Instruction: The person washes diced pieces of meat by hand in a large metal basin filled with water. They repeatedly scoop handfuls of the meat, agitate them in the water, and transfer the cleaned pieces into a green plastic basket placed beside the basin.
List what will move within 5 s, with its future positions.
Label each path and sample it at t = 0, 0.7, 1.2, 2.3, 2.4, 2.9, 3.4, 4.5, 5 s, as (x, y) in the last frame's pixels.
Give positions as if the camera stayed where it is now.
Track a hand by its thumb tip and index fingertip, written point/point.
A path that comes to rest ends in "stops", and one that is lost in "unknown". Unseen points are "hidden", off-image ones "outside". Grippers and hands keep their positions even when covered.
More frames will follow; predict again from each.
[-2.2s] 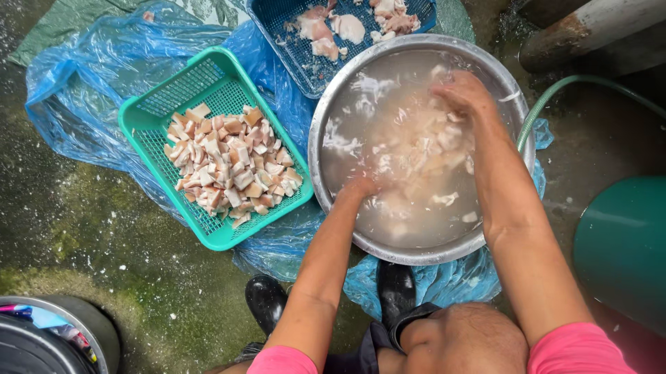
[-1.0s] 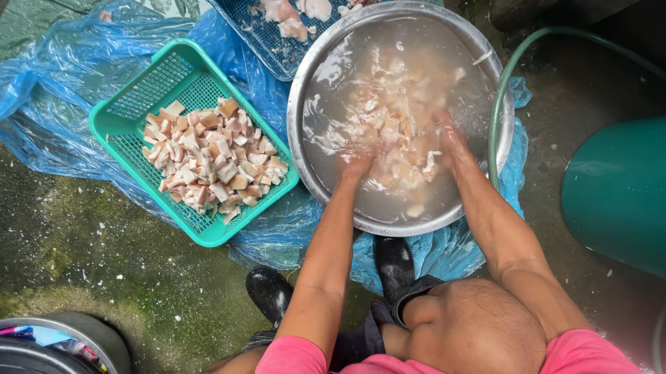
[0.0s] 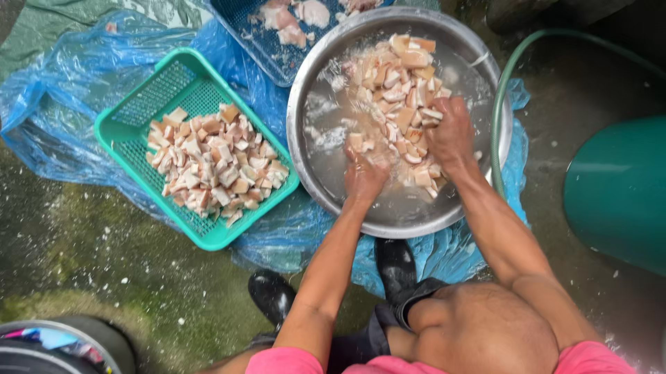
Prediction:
diced meat pieces: (398, 112) (394, 120) (415, 92) stops
handful of diced meat: hidden (349, 149) (364, 134) (372, 134) (373, 137) (369, 133) (374, 137) (373, 139) (371, 143)
left hand: (389, 164)/(348, 143) (370, 165)/(360, 145) (372, 143)/(364, 125) (364, 126)/(353, 120) (358, 122)/(357, 121) (351, 123)/(361, 119) (384, 156)/(364, 123) (357, 127)/(335, 122) (358, 121)/(363, 126)
right hand: (426, 121)/(427, 104) (399, 123)/(405, 114) (366, 131)/(370, 116) (379, 140)/(374, 112) (374, 144)/(371, 113) (374, 132)/(387, 104) (367, 135)/(364, 114) (366, 132)/(366, 115) (372, 139)/(372, 118)

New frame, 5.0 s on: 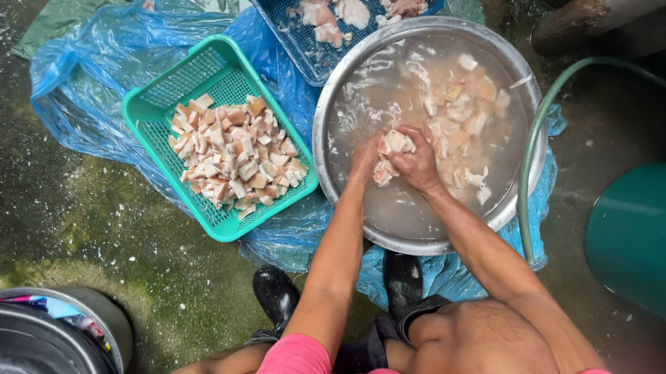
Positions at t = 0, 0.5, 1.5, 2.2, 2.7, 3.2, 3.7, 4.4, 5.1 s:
diced meat pieces: (460, 116) (460, 116) (460, 116) (460, 116) (460, 116) (460, 116) (460, 116) (435, 110) (426, 118)
handful of diced meat: (391, 154) (389, 137) (393, 129) (260, 89) (224, 101) (199, 97) stops
left hand: (382, 131)/(387, 137) (373, 129)/(370, 129) (389, 130)/(361, 112) (199, 116)/(166, 108) (169, 129)/(150, 110) (220, 115)/(216, 93) (373, 122)/(335, 114) (345, 90)/(358, 94) (376, 153)/(375, 142)
right hand: (396, 152)/(398, 131) (382, 145)/(397, 120) (402, 123)/(407, 99) (222, 98)/(222, 61) (185, 91)/(181, 73) (237, 104)/(227, 88) (467, 72)/(487, 61) (356, 98)/(363, 91) (444, 176)/(465, 148)

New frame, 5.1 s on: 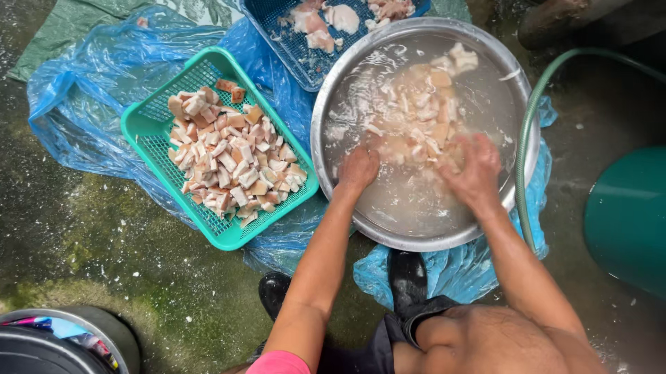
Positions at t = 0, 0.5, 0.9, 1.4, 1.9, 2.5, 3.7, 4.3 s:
diced meat pieces: (418, 114) (419, 122) (414, 117) (408, 112) (393, 105) (393, 105) (401, 116) (404, 135)
handful of diced meat: hidden hidden hidden (396, 171) (396, 160) (266, 119) (213, 128) (213, 128)
left hand: (372, 150)/(369, 140) (372, 153)/(367, 132) (383, 145)/(362, 143) (384, 162)/(387, 163) (376, 167)/(375, 156) (201, 146)/(195, 133) (406, 150)/(357, 117) (374, 126)/(374, 124)
right hand: (439, 168)/(458, 140) (447, 199)/(457, 179) (415, 183)/(434, 175) (409, 166)/(399, 167) (394, 172)/(393, 155) (223, 149)/(218, 133) (422, 100)/(440, 82) (424, 117)/(417, 85)

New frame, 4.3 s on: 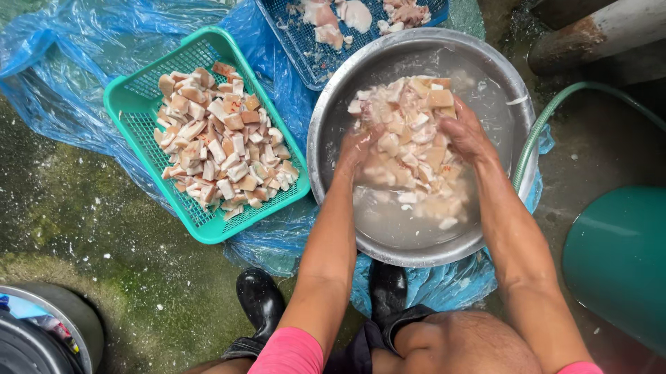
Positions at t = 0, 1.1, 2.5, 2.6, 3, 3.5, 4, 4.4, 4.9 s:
diced meat pieces: (411, 140) (408, 134) (399, 135) (402, 134) (391, 135) (404, 129) (396, 137) (416, 126) (427, 136)
left hand: (383, 128)/(382, 126) (409, 146)/(388, 115) (359, 116)/(368, 127) (360, 114)/(368, 121) (368, 122)/(372, 113) (371, 127)/(377, 123) (356, 130)/(362, 126) (341, 124)/(360, 118) (396, 148)/(394, 145)
right hand: (436, 126)/(432, 92) (416, 127)/(422, 103) (371, 141)/(362, 119) (373, 140)/(363, 120) (398, 128)/(393, 108) (370, 156)/(374, 125) (419, 74)/(407, 56) (357, 133)/(358, 129) (446, 186)/(450, 180)

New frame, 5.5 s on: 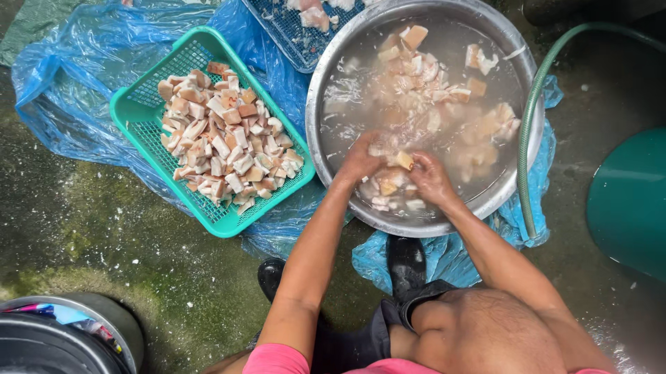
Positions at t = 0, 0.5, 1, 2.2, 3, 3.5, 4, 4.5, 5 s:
diced meat pieces: (401, 156) (415, 142) (414, 98) (414, 98) (414, 98) (414, 98) (406, 121) (386, 96) (384, 94)
handful of diced meat: hidden hidden (397, 167) (231, 100) (227, 130) (198, 124) stops
left hand: (386, 162)/(380, 133) (379, 159)/(373, 129) (388, 138)/(393, 147) (157, 116)/(158, 104) (192, 138)/(157, 120) (373, 119)/(345, 77) (372, 98)/(373, 93) (373, 106)/(355, 85) (368, 112)/(357, 101)
right hand: (410, 169)/(407, 158) (448, 173)/(445, 155) (405, 144)/(392, 146) (174, 109)/(168, 103) (199, 134)/(187, 117) (388, 101)/(418, 56) (402, 94)/(408, 85) (384, 108)/(409, 69) (400, 106)/(422, 64)

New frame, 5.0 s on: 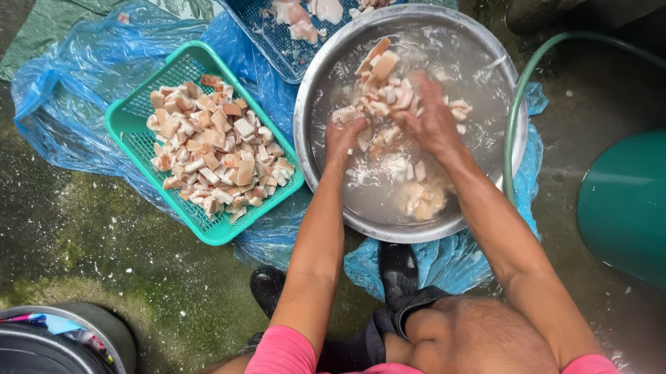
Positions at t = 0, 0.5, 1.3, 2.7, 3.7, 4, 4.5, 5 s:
diced meat pieces: (383, 104) (377, 133) (374, 127) (388, 141) (411, 150) (409, 173) (408, 143) (398, 139)
left hand: (367, 121)/(357, 111) (371, 125)/(376, 124) (382, 123)/(377, 121) (386, 123)/(391, 123) (394, 155)/(357, 140) (412, 153)/(400, 143) (413, 166)/(400, 131) (391, 137)/(379, 136)
right hand: (399, 116)/(418, 75) (370, 153)/(375, 127) (376, 145)/(375, 126) (390, 130)/(381, 125) (445, 154)/(464, 129) (421, 149)/(437, 139) (416, 113)/(423, 102) (418, 103)/(427, 94)

